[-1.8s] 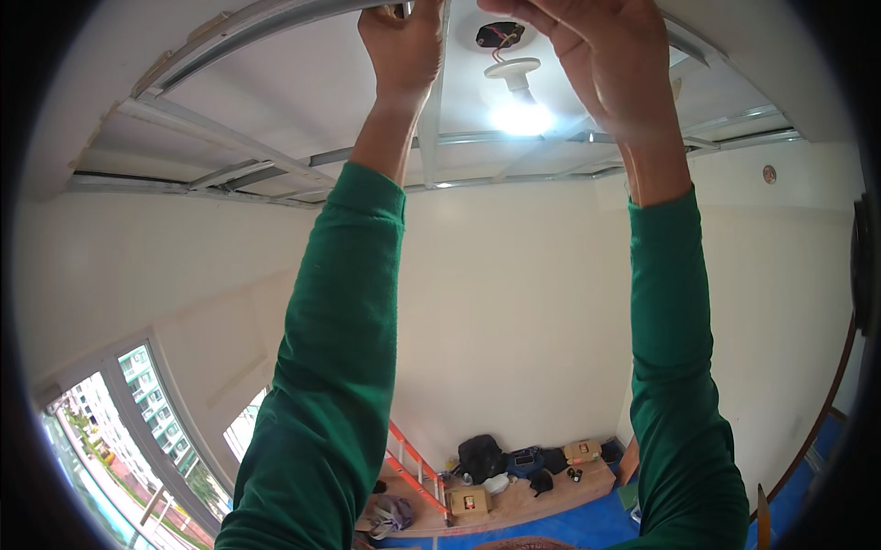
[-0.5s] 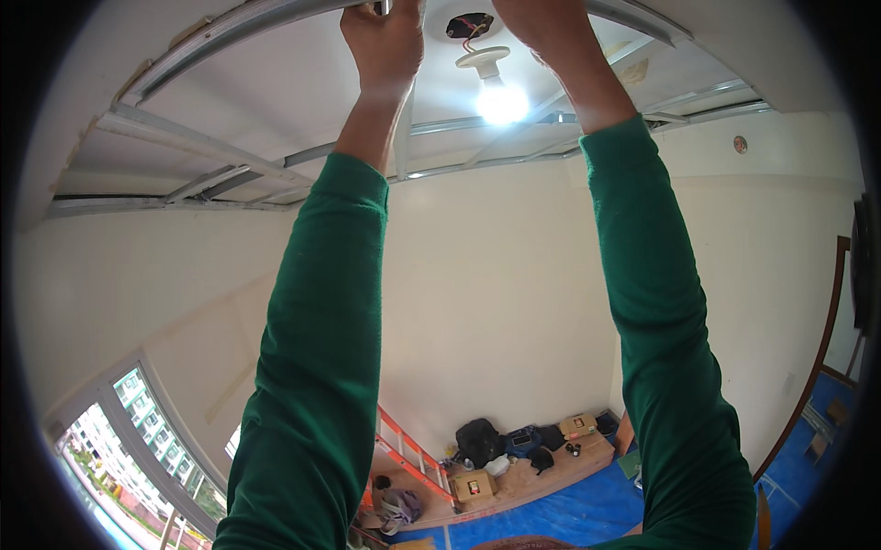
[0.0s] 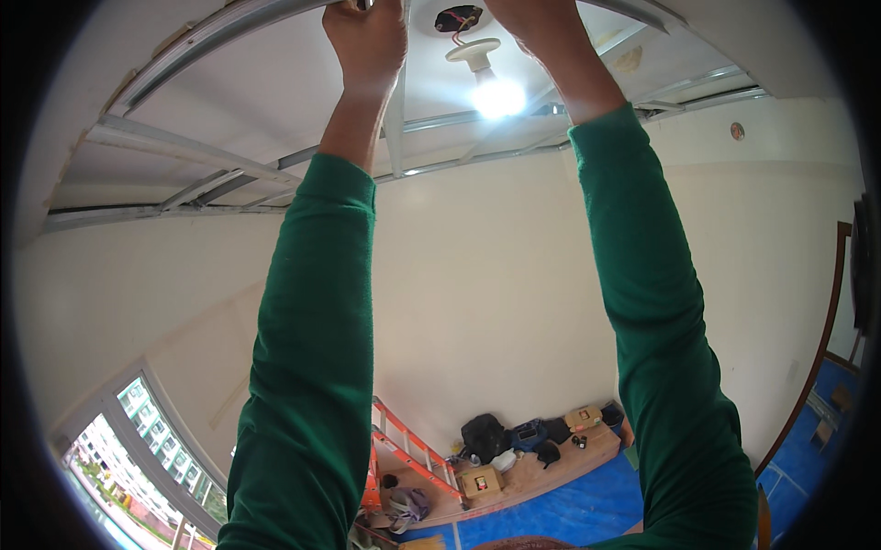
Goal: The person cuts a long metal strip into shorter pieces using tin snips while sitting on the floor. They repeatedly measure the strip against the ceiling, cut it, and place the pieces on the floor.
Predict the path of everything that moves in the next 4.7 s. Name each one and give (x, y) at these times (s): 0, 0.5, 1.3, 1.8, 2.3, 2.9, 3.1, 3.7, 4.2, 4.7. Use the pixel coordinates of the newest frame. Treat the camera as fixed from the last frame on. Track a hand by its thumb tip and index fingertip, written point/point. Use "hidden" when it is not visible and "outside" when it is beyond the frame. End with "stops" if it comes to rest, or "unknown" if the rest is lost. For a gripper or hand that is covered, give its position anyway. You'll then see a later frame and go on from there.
long silver metal strip: (282, 10) (304, 8) (450, 430) (486, 503) (505, 545) outside outside outside outside outside
orange pencil: hidden hidden (518, 376) hidden hidden outside outside hidden hidden outside
left hand: outside outside (443, 449)/(444, 425) (447, 523)/(439, 500) outside outside outside outside outside outside
right hand: outside outside (529, 387)/(520, 382) (535, 472)/(538, 473) (547, 513)/(546, 523) outside outside unknown

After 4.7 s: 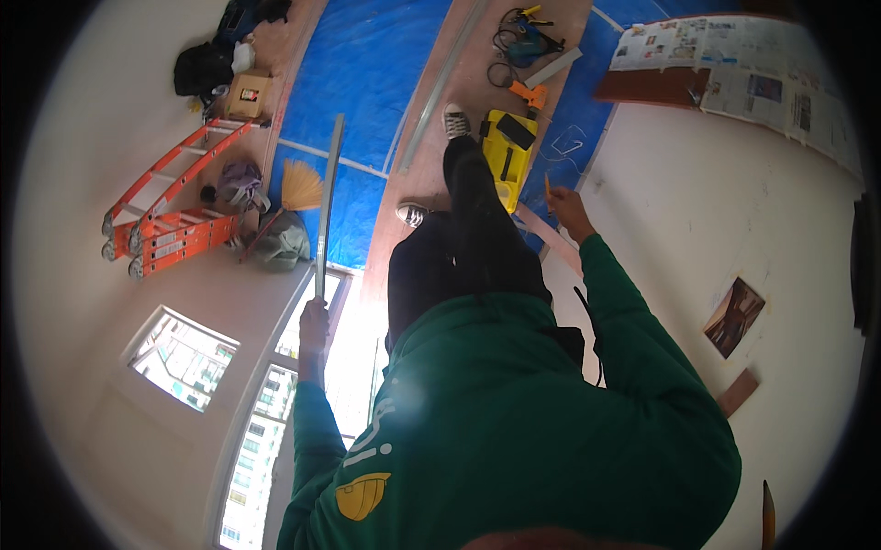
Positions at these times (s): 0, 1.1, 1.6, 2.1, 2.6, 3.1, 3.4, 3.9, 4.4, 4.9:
long silver metal strip: (321, 268) (316, 312) (320, 315) (315, 306) (322, 300) (295, 302) (303, 279) (339, 207) (364, 147) (349, 113)
orange pencil: (548, 187) (495, 158) (462, 183) (486, 165) (540, 155) (504, 226) (503, 202) (459, 152) (466, 116) (467, 117)
left hand: (315, 297)/(325, 305) (318, 335)/(332, 334) (325, 334)/(343, 329) (316, 330)/(331, 329) (324, 326)/(344, 324) (298, 324)/(313, 319) (307, 303)/(325, 301) (332, 234)/(334, 239) (358, 158)/(353, 161) (336, 139)/(329, 142)
right hand: (547, 195)/(545, 193) (510, 162)/(514, 161) (478, 180)/(481, 174) (499, 175)/(504, 174) (542, 160)/(542, 161) (516, 228)/(517, 227) (511, 207)/(513, 206) (466, 161)/(469, 166) (472, 130)/(476, 126) (475, 85)/(479, 85)

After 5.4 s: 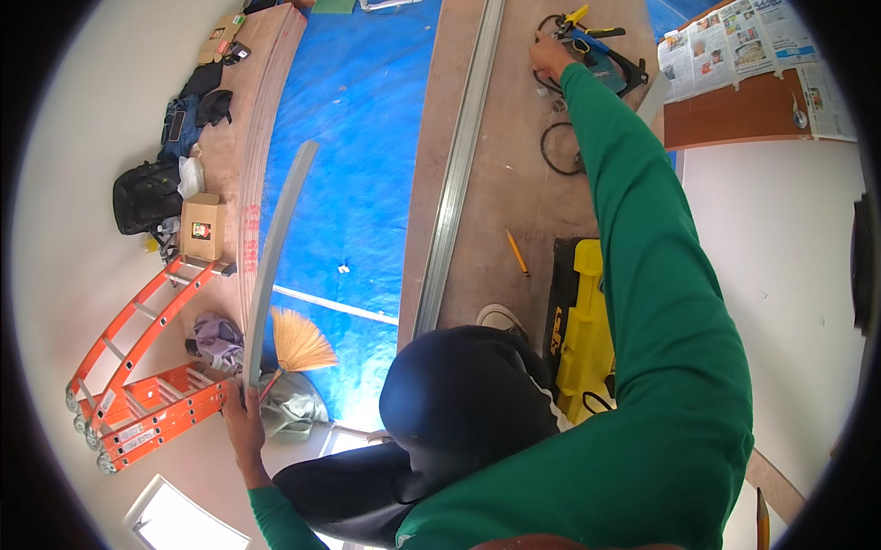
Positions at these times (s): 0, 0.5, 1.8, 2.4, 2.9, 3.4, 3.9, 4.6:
long silver metal strip: (257, 323) (266, 304) (276, 294) (267, 298) (241, 331) (178, 321) (146, 344) (148, 356)
yellow and black tin snips: (571, 23) (579, 15) outside (506, 213) (466, 190) (374, 204) (219, 390) (228, 419)
left hand: (251, 388)/(249, 388) (257, 364)/(252, 362) (261, 366)/(251, 356) (256, 354)/(244, 345) (245, 373)/(240, 359) (195, 362)/(179, 329) (172, 390)/(175, 345) (173, 398)/(181, 359)
right hand: (532, 49)/(533, 36) (543, 17)/(543, 6) outside (466, 136)/(467, 118) (485, 229)/(507, 162) (453, 208)/(418, 167) (331, 335)/(267, 278) (326, 352)/(269, 305)

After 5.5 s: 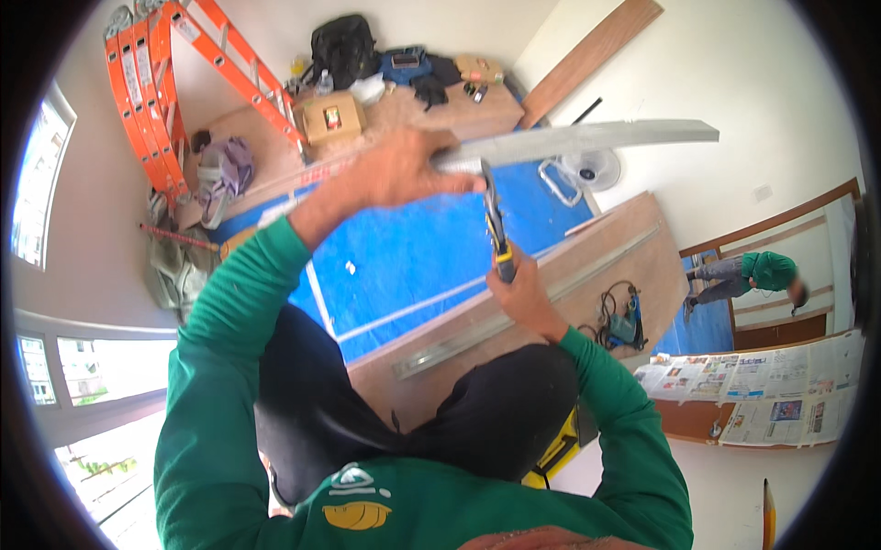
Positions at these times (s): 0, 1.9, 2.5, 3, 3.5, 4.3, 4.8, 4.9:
long silver metal strip: (489, 151) (544, 223) (551, 230) (541, 203) (527, 236) (500, 219) (540, 230) (543, 241)
yellow and black tin snips: (497, 231) (523, 266) (528, 268) (524, 253) (517, 291) (549, 310) stops
left hand: (475, 194)/(446, 157) (488, 246)/(503, 196) (492, 253)/(514, 201) (491, 234)/(498, 190) (492, 263)/(486, 226) (451, 234)/(457, 201) (395, 229)/(407, 207) (384, 218)/(396, 201)
right hand: (489, 272)/(497, 261) (503, 275)/(525, 236) (506, 270)/(525, 237) (509, 272)/(522, 253) (498, 321)/(513, 301) (538, 314)/(566, 312) (691, 236)/(676, 236) (692, 226)/(677, 231)

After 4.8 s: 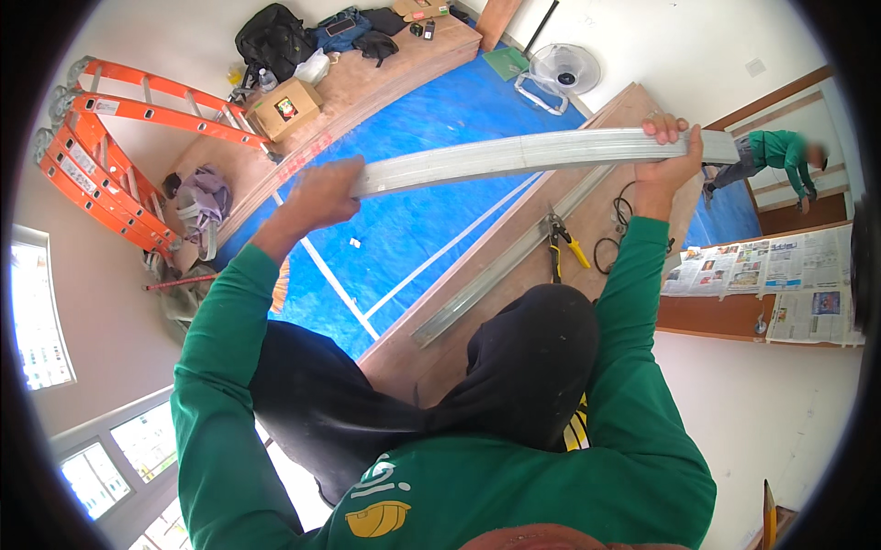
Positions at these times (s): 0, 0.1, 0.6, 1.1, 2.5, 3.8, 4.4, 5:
long silver metal strip: (516, 154) (521, 166) (556, 154) (525, 124) (454, 202) (450, 105) (701, 265) (666, 276)
short silver metal offcut: hidden hidden hidden hidden hidden (360, 157) (402, 152) (552, 230)
left hand: (363, 201)/(368, 174) (348, 195)/(354, 172) (441, 201)/(449, 150) (492, 39)/(501, 33) (296, 31)/(314, 26) (291, 22)/(308, 7) (288, 145)/(307, 147) (516, 225)/(516, 243)
right hand: (694, 123)/(677, 126) (692, 111)/(677, 120) (706, 89)/(687, 107) (525, 30)/(525, 48) (599, 8)/(555, 26) outside/(496, 18) (786, 273)/(763, 258) (765, 293)/(745, 277)

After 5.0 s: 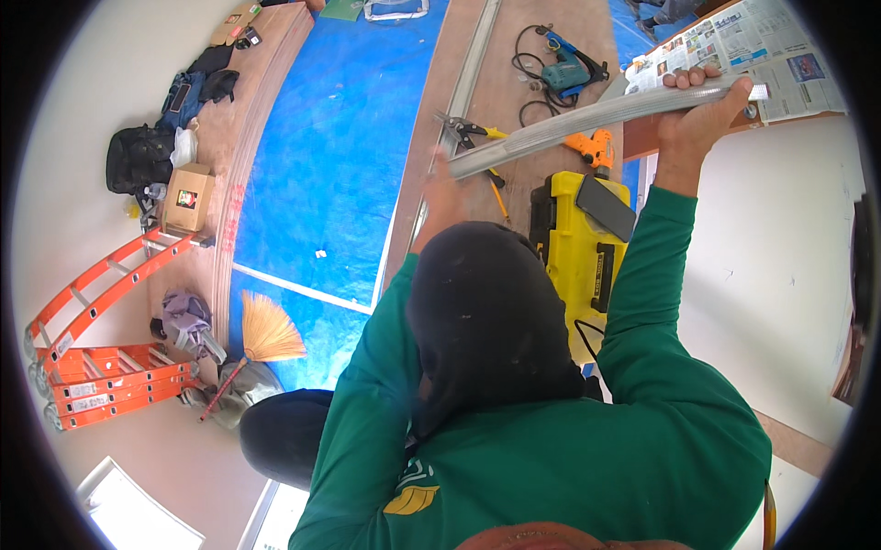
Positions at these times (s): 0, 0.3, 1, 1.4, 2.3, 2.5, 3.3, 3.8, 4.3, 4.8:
long silver metal strip: (606, 115) (553, 104) (298, 160) (230, 101) (245, 185) (251, 179) (254, 170) (268, 166) (186, 265) (231, 216)
short silver metal offcut: (449, 142) (536, 178) (536, 178) (536, 178) hidden hidden hidden hidden hidden hidden
yellow and black tin snips: (472, 135) (472, 135) (476, 135) (460, 93) (338, 168) (339, 171) (346, 170) (355, 170) (389, 207) (390, 206)
left hand: (421, 155)/(439, 167) (412, 150)/(395, 155) (287, 138)/(288, 130) (245, 115)/(223, 99) (251, 187)/(244, 162) (258, 173)/(251, 164) (270, 159)/(254, 166) (295, 168)/(275, 169) (246, 208)/(231, 180) (266, 211)/(281, 190)
right hand: (742, 83)/(705, 72) (612, 12)/(581, 28) (486, 159)/(499, 134) (468, 132)/(462, 110) (373, 207)/(344, 160) (373, 212)/(345, 164) (371, 208)/(354, 166) (375, 208)/(369, 188) (427, 237)/(400, 208) (445, 236)/(410, 205)

